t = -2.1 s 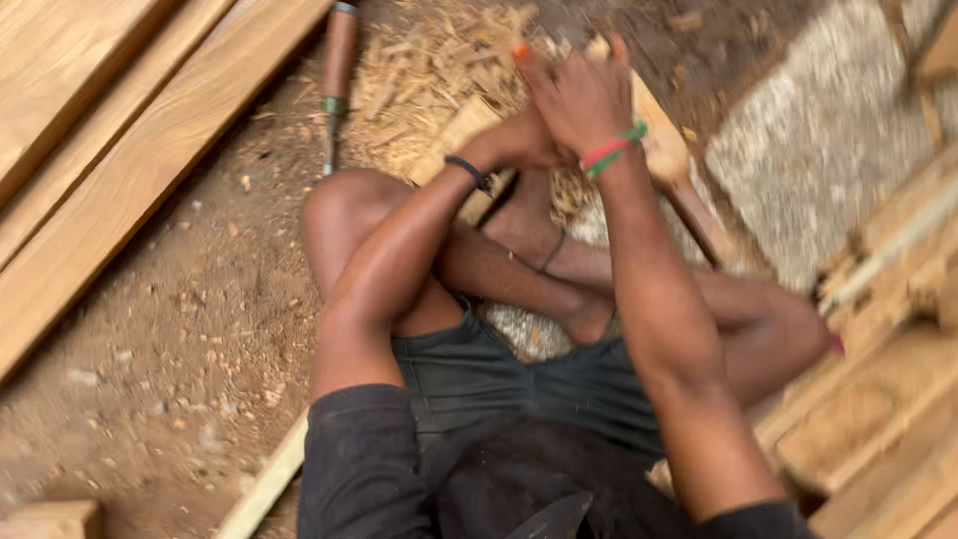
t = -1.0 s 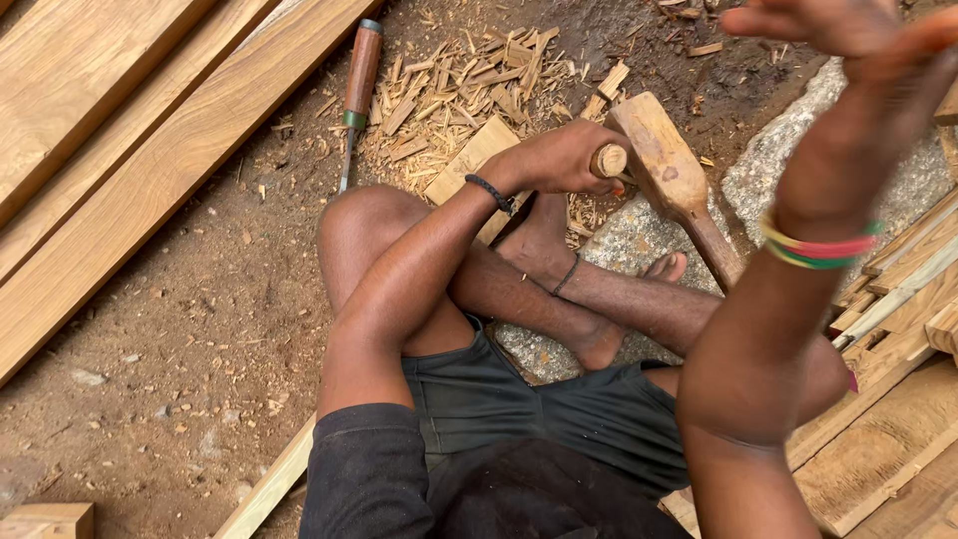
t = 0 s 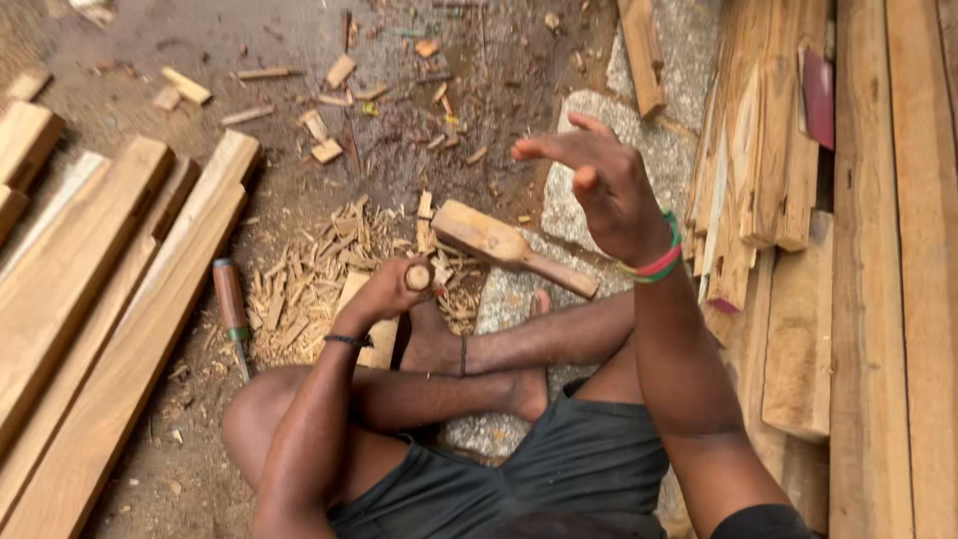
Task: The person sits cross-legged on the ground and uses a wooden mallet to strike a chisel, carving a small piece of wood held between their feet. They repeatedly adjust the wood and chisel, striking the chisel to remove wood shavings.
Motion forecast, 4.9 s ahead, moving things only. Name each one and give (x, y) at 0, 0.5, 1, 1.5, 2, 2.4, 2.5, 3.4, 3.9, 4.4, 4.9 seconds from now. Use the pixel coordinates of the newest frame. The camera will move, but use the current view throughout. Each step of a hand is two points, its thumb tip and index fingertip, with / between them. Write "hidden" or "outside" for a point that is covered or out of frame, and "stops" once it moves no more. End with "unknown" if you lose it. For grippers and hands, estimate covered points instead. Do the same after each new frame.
wide-bladed chisel with wooden handle: (416, 279) (410, 276) (407, 286) (414, 245) (410, 249) (398, 248) (391, 249) (421, 265) (401, 265) (384, 266) (337, 210)
left hand: (442, 290)/(427, 286) (436, 288)/(424, 279) (430, 302)/(420, 296) (438, 262)/(435, 231) (440, 268)/(426, 235) (421, 267)/(414, 249) (422, 262)/(408, 257) (441, 277)/(436, 249) (418, 273)/(412, 258) (399, 263)/(386, 270) (364, 208)/(344, 224)
right hand: (589, 174)/(523, 148) (663, 165)/(568, 123) (541, 208)/(473, 174) (448, 219)/(441, 187) (467, 166)/(438, 154) (382, 206)/(388, 219) (409, 190)/(405, 208) (394, 214)/(385, 214) (387, 254)/(375, 232) (648, 222)/(612, 196) (641, 211)/(611, 182)

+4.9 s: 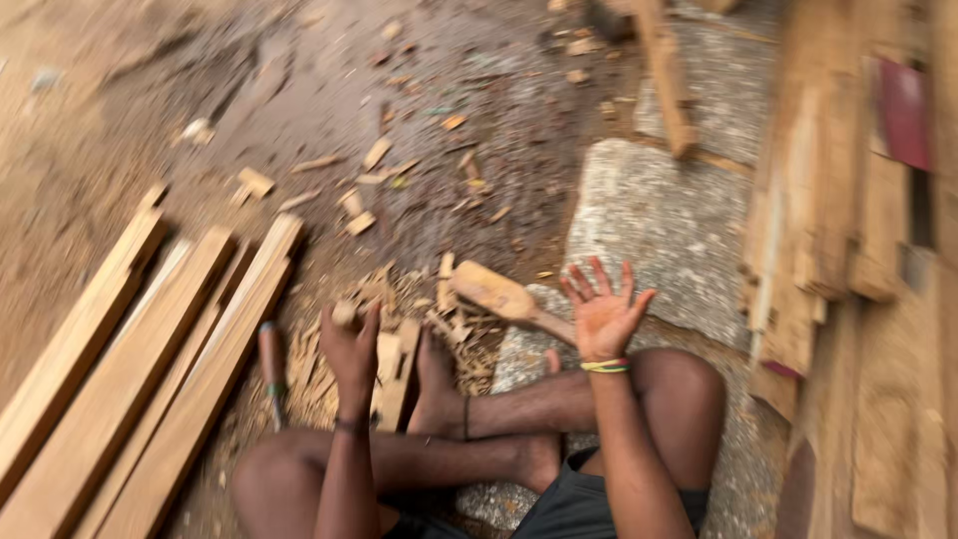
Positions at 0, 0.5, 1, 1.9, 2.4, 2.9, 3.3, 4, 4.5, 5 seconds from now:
wooden mallet: (513, 302) (513, 302) (473, 305) (482, 304) (493, 301) (494, 302) (492, 298) stops
wide-bladed chisel with wooden handle: (346, 316) (315, 329) (290, 370) stops
narrow chisel with green-banded handle: (274, 374) (274, 374) (250, 413) (296, 332) (383, 322) (370, 332) (332, 335) (372, 325) (380, 312) (350, 297)
left hand: (377, 307)/(362, 322) (362, 330)/(340, 318) (264, 385)/(228, 385) (350, 336)/(297, 313) (407, 341)/(394, 314) (381, 333)/(357, 314) (363, 316)/(333, 312) (397, 339)/(375, 296) (421, 332)/(381, 300) (383, 297)/(370, 289)
right hand: (652, 297)/(622, 266) (547, 300)/(552, 279) (502, 316)/(510, 298) (510, 318)/(516, 303) (527, 309)/(544, 290) (531, 307)/(546, 302) (530, 305)/(544, 300) (533, 331)/(546, 307) stops

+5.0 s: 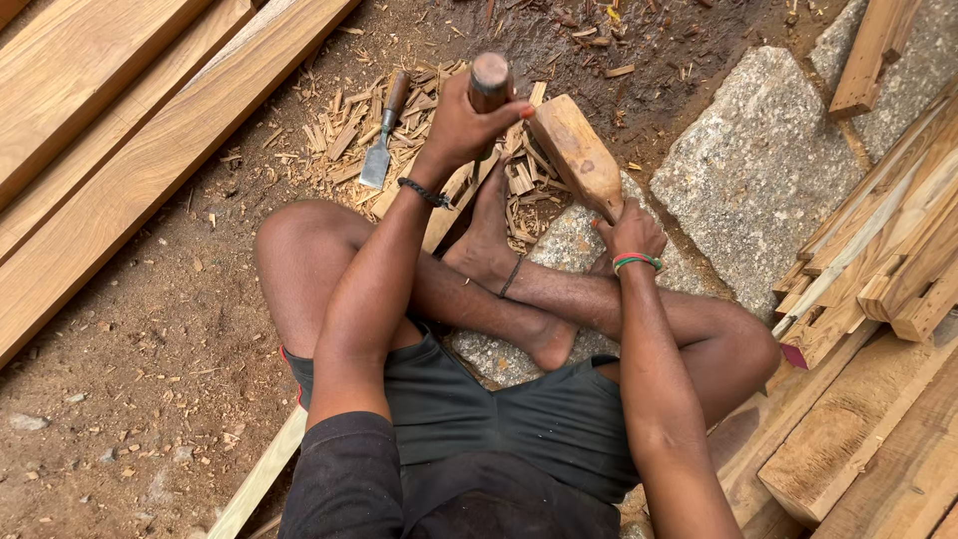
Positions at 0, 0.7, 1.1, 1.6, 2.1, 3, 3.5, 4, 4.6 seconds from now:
wooden mallet: (593, 172) (590, 176) (592, 174) (658, 147) (848, 286) (769, 203) (805, 221) (723, 193) (715, 188)
narrow chisel with green-banded handle: (488, 90) (519, 134) (472, 100) (555, 112) (518, 88) (554, 168) (554, 151) (545, 155) (541, 158)
left hand: (529, 110)/(512, 93) (554, 166)/(541, 129) (510, 82)/(494, 85) (585, 137)/(582, 98) (549, 124)/(540, 94) (575, 194)/(573, 158) (577, 176)/(572, 138) (571, 178)/(562, 150) (565, 188)/(564, 150)
right hand: (597, 224)/(627, 212) (595, 226)/(625, 216) (602, 228)/(625, 219) (641, 203)/(650, 211) (824, 282)/(809, 279) (673, 281)/(709, 282) (708, 283)/(754, 288) (687, 268)/(722, 245) (665, 264)/(706, 245)

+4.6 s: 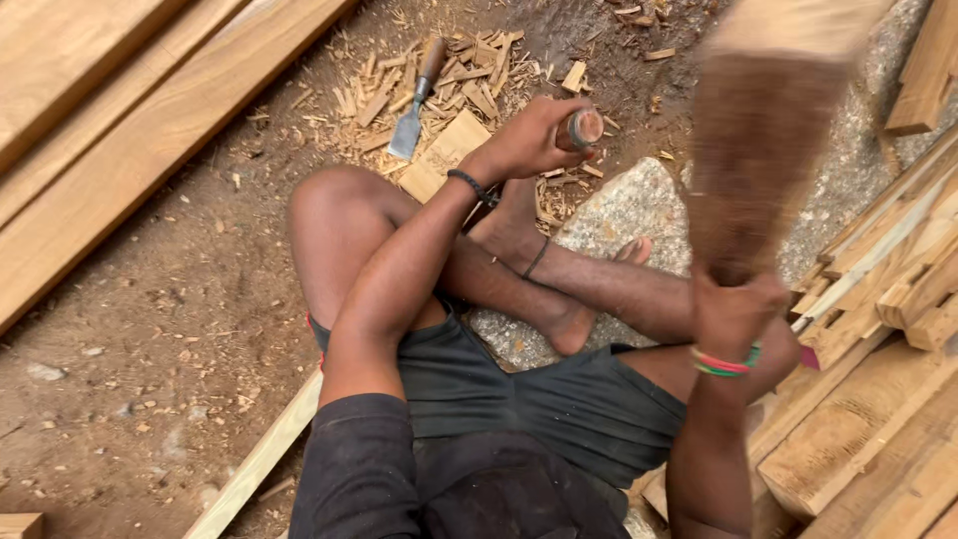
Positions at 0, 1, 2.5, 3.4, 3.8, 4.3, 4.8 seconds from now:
wooden mallet: (756, 172) (692, 232) (572, 161) (581, 184) stops
wide-bladed chisel with wooden handle: (418, 97) (418, 97) (418, 97) (547, 37) (499, 145) (481, 136) (481, 136)
narrow chisel with green-banded handle: (573, 133) (425, 32) (350, 72) stops
left hand: (596, 166)/(598, 126) (453, 42)/(428, 17) (427, 39)/(396, 27) (521, 67)/(515, 50) (501, 144)/(504, 132) (381, 149)/(391, 144) (396, 186)/(428, 156)
right hand: (693, 250)/(737, 234) (635, 292)/(642, 292) (584, 229)/(586, 237) (625, 260)/(633, 249) (621, 257)/(630, 246) (613, 267)/(623, 259) (602, 254)/(616, 246)

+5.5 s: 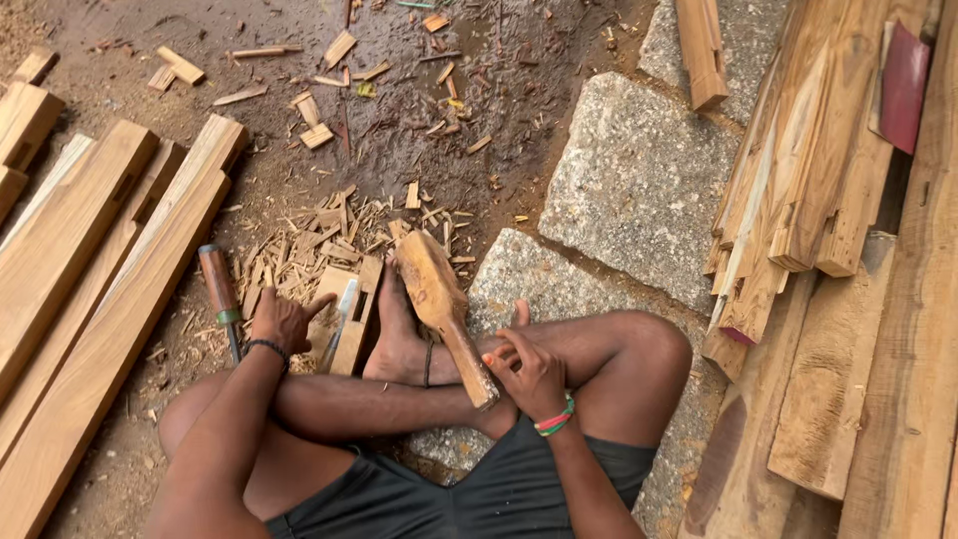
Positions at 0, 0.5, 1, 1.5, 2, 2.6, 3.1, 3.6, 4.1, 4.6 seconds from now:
wide-bladed chisel with wooden handle: (338, 323) (338, 323) (338, 323) (319, 298) (290, 276) (316, 260) (363, 286) (354, 289) (345, 306) (359, 307)
left hand: (310, 345)/(335, 296) (312, 362)/(347, 306) (318, 328)/(302, 287) (328, 355)/(341, 319) (335, 264)/(327, 252) (380, 242)/(371, 231) (423, 281)/(415, 275) (424, 280)/(409, 278) (418, 297)/(410, 284) (416, 307)/(407, 279)
right hand: (489, 360)/(502, 336) (490, 357)/(501, 329) (490, 355)/(501, 337) (489, 355)/(499, 337) (503, 340)/(513, 326) (512, 349)/(521, 338) (514, 349)/(522, 341) (520, 347)/(524, 338) (503, 247)/(508, 226) (325, 262)/(345, 251)

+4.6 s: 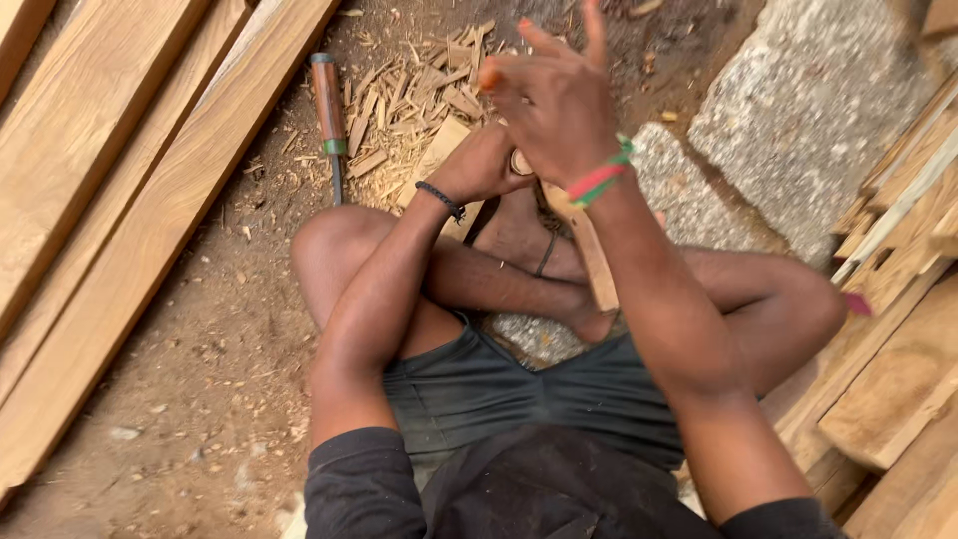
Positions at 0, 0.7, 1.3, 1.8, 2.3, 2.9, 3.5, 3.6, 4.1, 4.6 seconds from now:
wooden mallet: (576, 222) (576, 222) (576, 222) (576, 222) (576, 222) (576, 222) (537, 183) (542, 180) (542, 173) (548, 168)
wide-bladed chisel with wooden handle: (519, 162) (514, 142) (486, 145) (462, 149) (479, 129) (450, 122) (455, 112) (453, 116) (450, 132) (457, 145)
left hand: (529, 179)/(528, 144) (534, 154)/(537, 123) (504, 187)/(508, 172) (473, 110)/(454, 105) (506, 149)/(499, 96) (475, 112)/(455, 109) (480, 96)/(469, 99) (477, 100)/(468, 101) (481, 122)/(470, 125) (484, 136)/(477, 137)
right hand: (494, 93)/(497, 88) (533, 58)/(497, 47) (454, 125)/(466, 134) (566, 152)/(553, 111) (508, 172)/(498, 151) (575, 147)/(585, 149) (573, 236)/(601, 233) (582, 225)/(596, 221) (567, 220)/(594, 218) (577, 220)/(590, 215)

